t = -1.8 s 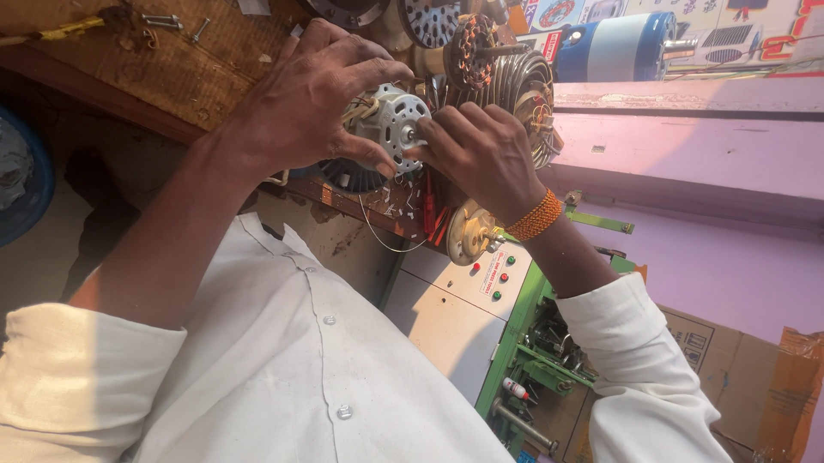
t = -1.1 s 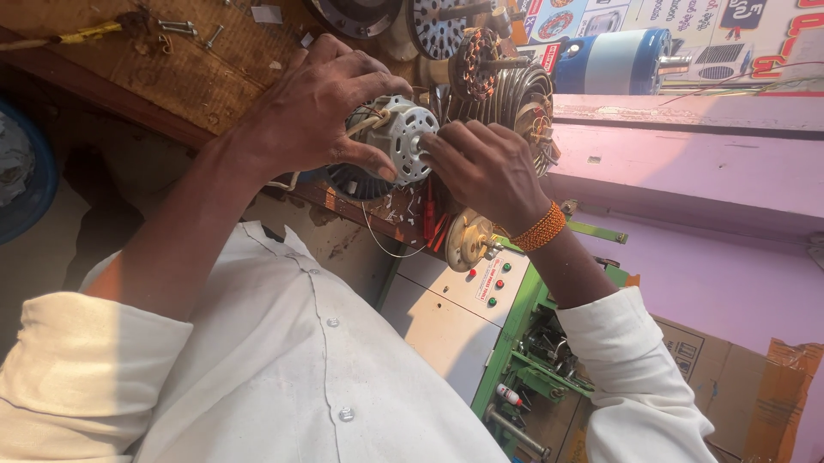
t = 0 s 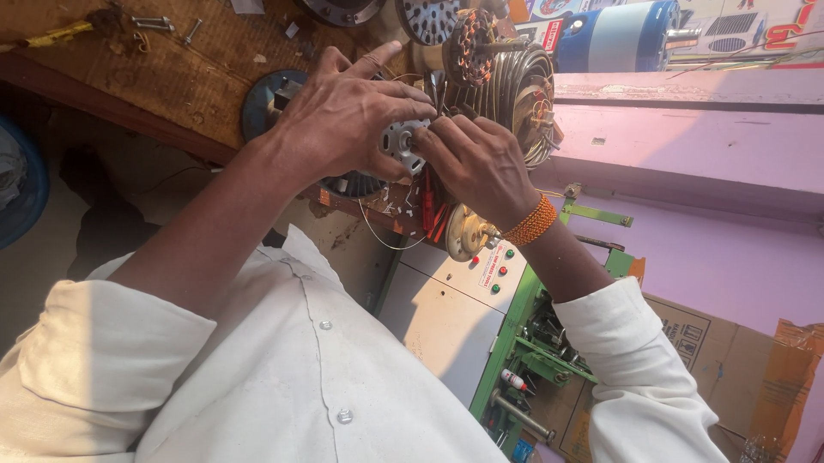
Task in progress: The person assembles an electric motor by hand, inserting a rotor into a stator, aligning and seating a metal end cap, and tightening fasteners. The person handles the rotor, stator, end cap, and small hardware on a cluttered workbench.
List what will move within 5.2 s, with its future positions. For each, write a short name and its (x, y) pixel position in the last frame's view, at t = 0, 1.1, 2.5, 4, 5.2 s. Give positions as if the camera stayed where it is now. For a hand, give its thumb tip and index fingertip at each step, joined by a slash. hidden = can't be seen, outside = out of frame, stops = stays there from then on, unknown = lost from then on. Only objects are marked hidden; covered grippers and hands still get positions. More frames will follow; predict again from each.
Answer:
perforated silver motor end cap: (404, 143) (402, 143) (391, 138) (414, 105) (387, 92)
rotor with steel shaft: (411, 140) hidden (391, 134) stops
left hand: (397, 184)/(426, 111) (399, 181)/(419, 116) (346, 181)/(407, 60) (312, 242)/(301, 211) (22, 190)/(12, 186)
right hand: (418, 153)/(422, 135) (415, 150)/(414, 135) (367, 182)/(418, 90) (414, 122)/(456, 97) (486, 182)/(484, 174)

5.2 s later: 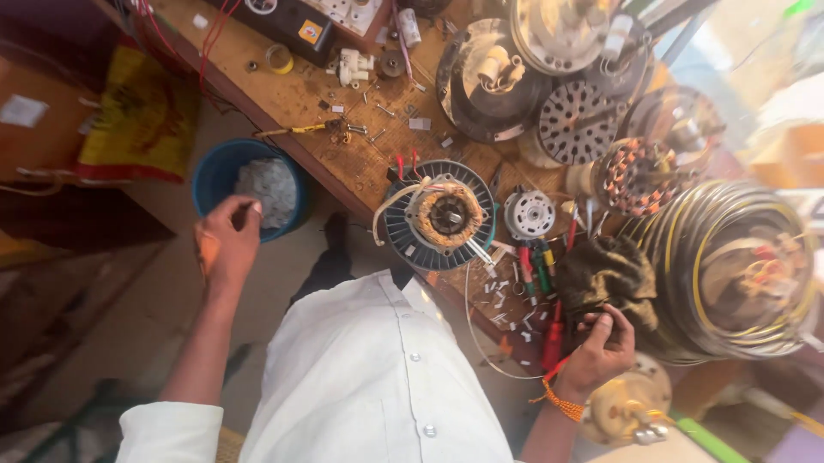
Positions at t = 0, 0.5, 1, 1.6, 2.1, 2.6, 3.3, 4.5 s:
left hand: (258, 204)/(257, 201) (280, 181)/(281, 180) (278, 209)/(281, 206) outside outside outside outside (423, 412)/(433, 412)
right hand: (607, 316)/(605, 306) (530, 321)/(531, 310) (457, 292)/(460, 282) (370, 282)/(372, 280) (342, 254)/(349, 256) (299, 265)/(304, 266) (287, 272)/(292, 277) (440, 458)/(448, 444)

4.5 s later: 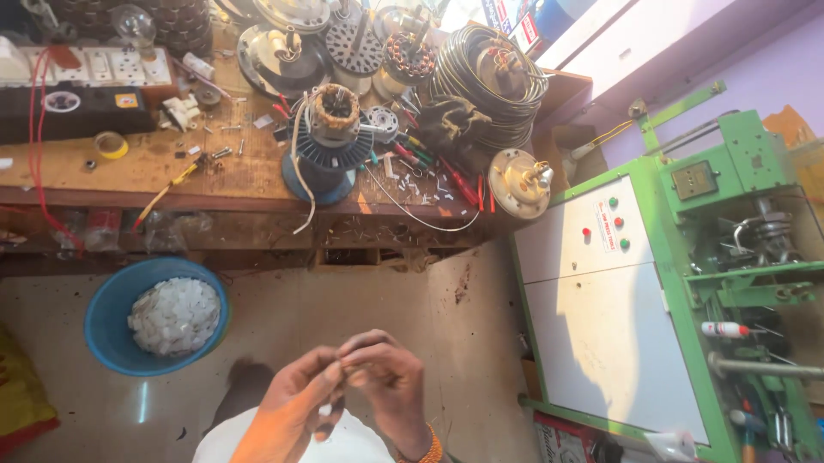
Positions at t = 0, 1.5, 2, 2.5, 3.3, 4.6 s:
perforated silver motor end cap: (380, 123) (380, 123) (380, 123) (380, 123) (380, 123) (398, 131)
small washer: (342, 367) (497, 165) (518, 160) (488, 147) (373, 103) hidden
left hand: (329, 369)/(342, 365) (364, 119)/(367, 105) (343, 95)/(326, 68) (267, 154)/(236, 146) (256, 193)/(238, 179) (281, 177)/(283, 189)
right hand: (350, 375)/(348, 361) (500, 167)/(499, 161) (522, 163)/(515, 159) (496, 150)/(487, 145) (372, 110)/(369, 93) (396, 139)/(408, 99)

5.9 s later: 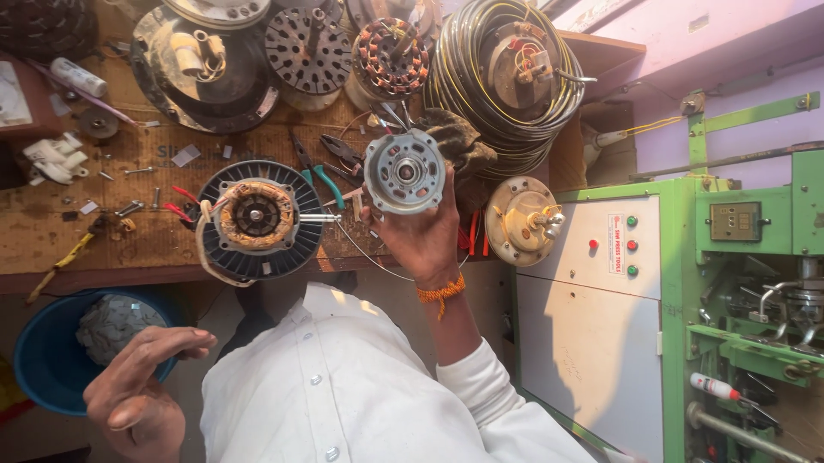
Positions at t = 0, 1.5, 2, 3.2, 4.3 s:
perforated silver motor end cap: (406, 171) (367, 226) (254, 224) (263, 219) (263, 221)
left hand: (136, 381)/(197, 332) (262, 275)/(254, 276) (11, 462)/(115, 386) outside/(97, 419) outside/(100, 418)
right hand: (454, 170)/(400, 152) (406, 241)/(367, 196) (256, 281)/(258, 153) (261, 280)/(258, 171) (261, 284)/(255, 177)

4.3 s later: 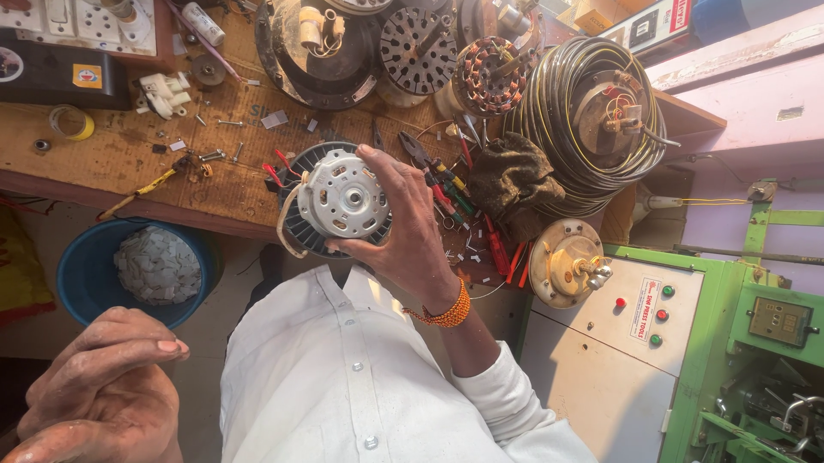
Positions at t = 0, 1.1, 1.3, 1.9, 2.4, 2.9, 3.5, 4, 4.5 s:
perforated silver motor end cap: (348, 195) (325, 211) (327, 210) (332, 206) (350, 200) (342, 205) (351, 198) stops
red and black handled pliers: (434, 186) hidden hidden hidden (429, 168) (429, 162) (430, 215) (420, 203) (452, 184)
left hand: (36, 429)/(160, 340) (315, 260)/(294, 144) (325, 262)/(297, 139) (318, 268)/(314, 153) (350, 243)/(353, 172) (342, 252)/(341, 154) (351, 239)/(348, 152) stops
right hand: (328, 254)/(363, 152) (348, 257)/(315, 174) (345, 258)/(316, 171) (349, 253)/(345, 156) (439, 202)/(452, 164) (445, 191)/(455, 138) (428, 251)/(440, 195) (441, 249)/(430, 185) (456, 214)/(460, 167)

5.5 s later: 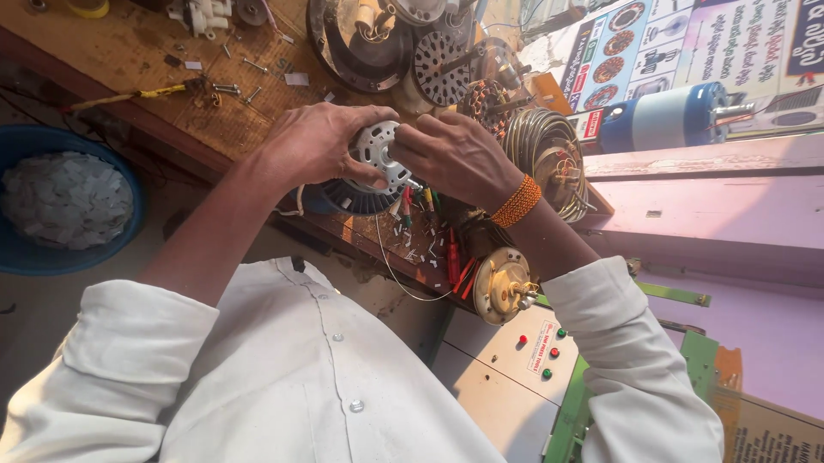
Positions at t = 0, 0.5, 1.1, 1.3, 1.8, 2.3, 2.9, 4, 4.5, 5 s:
perforated silver motor end cap: (382, 154) (391, 156) (388, 159) (387, 162) (389, 159) (393, 161) (399, 158) (403, 164) (405, 159) (402, 121)
rotor with steel shaft: (390, 150) (398, 154) (392, 155) (392, 158) (392, 158) (397, 161) (415, 161) stops
left hand: (382, 193)/(390, 112) (385, 202)/(401, 121) (383, 200)/(406, 131) (386, 199)/(406, 130) (391, 200)/(407, 129) (394, 202)/(409, 131) (396, 202)/(410, 132) (403, 200)/(415, 126) (404, 200)/(417, 122) (338, 152)/(330, 100)
right hand: (409, 161)/(398, 148) (383, 165)/(403, 146) (404, 171)/(394, 156) (394, 162)/(403, 155) (394, 164)/(405, 155) (395, 167)/(414, 157) (389, 168)/(427, 160) (469, 194)/(466, 186) (491, 228)/(482, 225) (468, 187)/(471, 176)

